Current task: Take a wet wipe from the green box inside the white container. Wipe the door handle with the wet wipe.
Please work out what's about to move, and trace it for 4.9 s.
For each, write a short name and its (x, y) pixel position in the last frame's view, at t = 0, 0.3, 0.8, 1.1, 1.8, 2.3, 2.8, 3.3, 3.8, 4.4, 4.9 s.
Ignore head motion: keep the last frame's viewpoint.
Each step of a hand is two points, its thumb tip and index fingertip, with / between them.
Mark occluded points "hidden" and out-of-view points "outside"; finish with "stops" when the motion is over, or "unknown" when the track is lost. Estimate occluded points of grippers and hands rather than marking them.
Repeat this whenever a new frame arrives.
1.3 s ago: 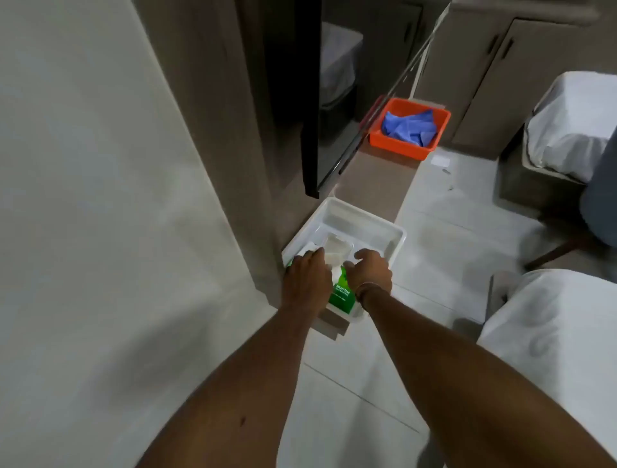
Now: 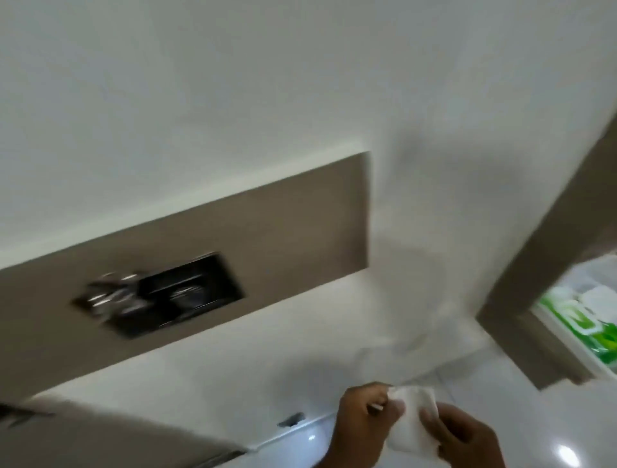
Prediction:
white wet wipe: (412, 420) outside outside outside outside outside outside outside outside (7, 412) outside
left hand: (385, 409)/(388, 407) outside outside outside outside outside outside outside outside outside outside
right hand: (405, 424)/(401, 419) outside outside outside (10, 440)/outside outside outside outside (3, 435)/outside outside/(23, 397) outside

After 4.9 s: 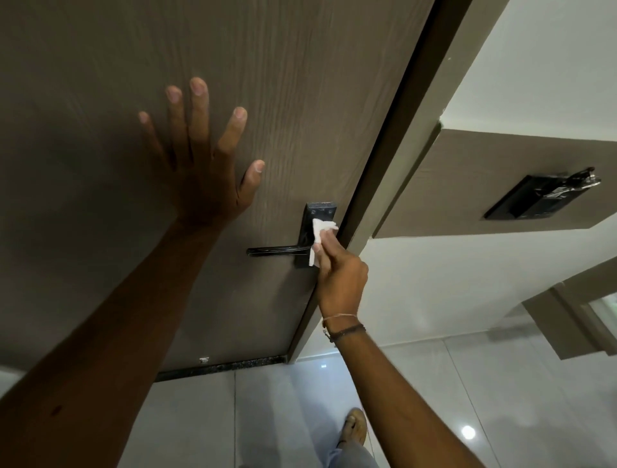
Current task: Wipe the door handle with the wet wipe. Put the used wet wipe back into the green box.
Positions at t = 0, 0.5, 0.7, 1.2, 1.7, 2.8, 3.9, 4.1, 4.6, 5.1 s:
white wet wipe: (321, 236) (289, 240) (298, 240) (269, 245) (245, 250) (324, 237) (508, 341) (610, 356) outside outside
left hand: (251, 153)/(226, 107) (256, 154)/(231, 102) (255, 154)/(231, 104) (255, 151)/(231, 104) (255, 153)/(231, 105) (253, 154)/(225, 104) (519, 328)/(511, 323) outside/(606, 332) outside outside
right hand: (321, 248)/(328, 232) (301, 272)/(288, 241) (317, 273)/(302, 241) (287, 261)/(274, 236) (254, 259)/(252, 245) (318, 251)/(331, 241) (551, 331)/(515, 337) outside outside outside

